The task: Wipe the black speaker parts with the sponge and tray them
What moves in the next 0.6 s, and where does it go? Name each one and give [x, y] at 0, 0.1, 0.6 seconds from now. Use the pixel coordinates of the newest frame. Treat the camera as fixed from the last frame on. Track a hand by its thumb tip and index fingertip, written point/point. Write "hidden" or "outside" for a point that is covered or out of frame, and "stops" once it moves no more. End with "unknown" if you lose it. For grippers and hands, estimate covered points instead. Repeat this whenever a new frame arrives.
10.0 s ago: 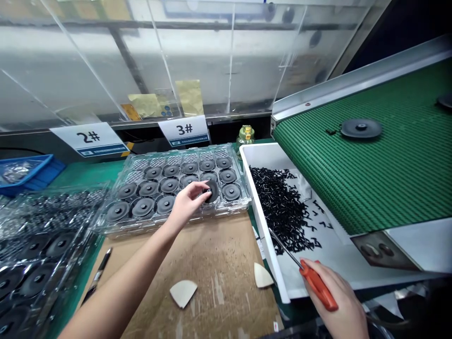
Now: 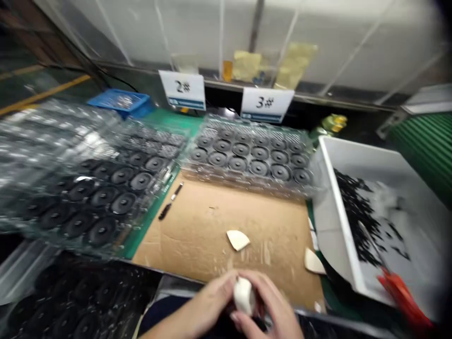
white sponge: [244, 295] [239, 301] [239, 309]
left hand: [241, 282]/[254, 285] [235, 275]/[251, 281] [236, 274]/[247, 294]

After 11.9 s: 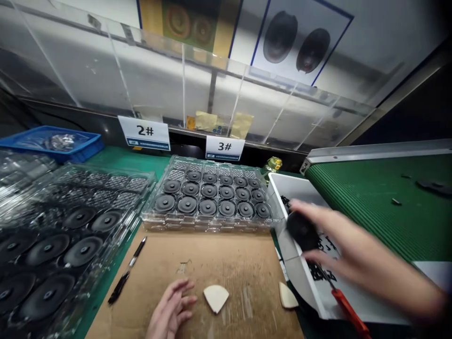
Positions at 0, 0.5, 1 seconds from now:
black round speaker part: [302, 231] outside outside
left hand: [186, 288]/[189, 280] [193, 318]/[221, 302] [198, 322]/[222, 311]
right hand: [306, 243]/[296, 202] outside/[227, 316] outside/[215, 326]

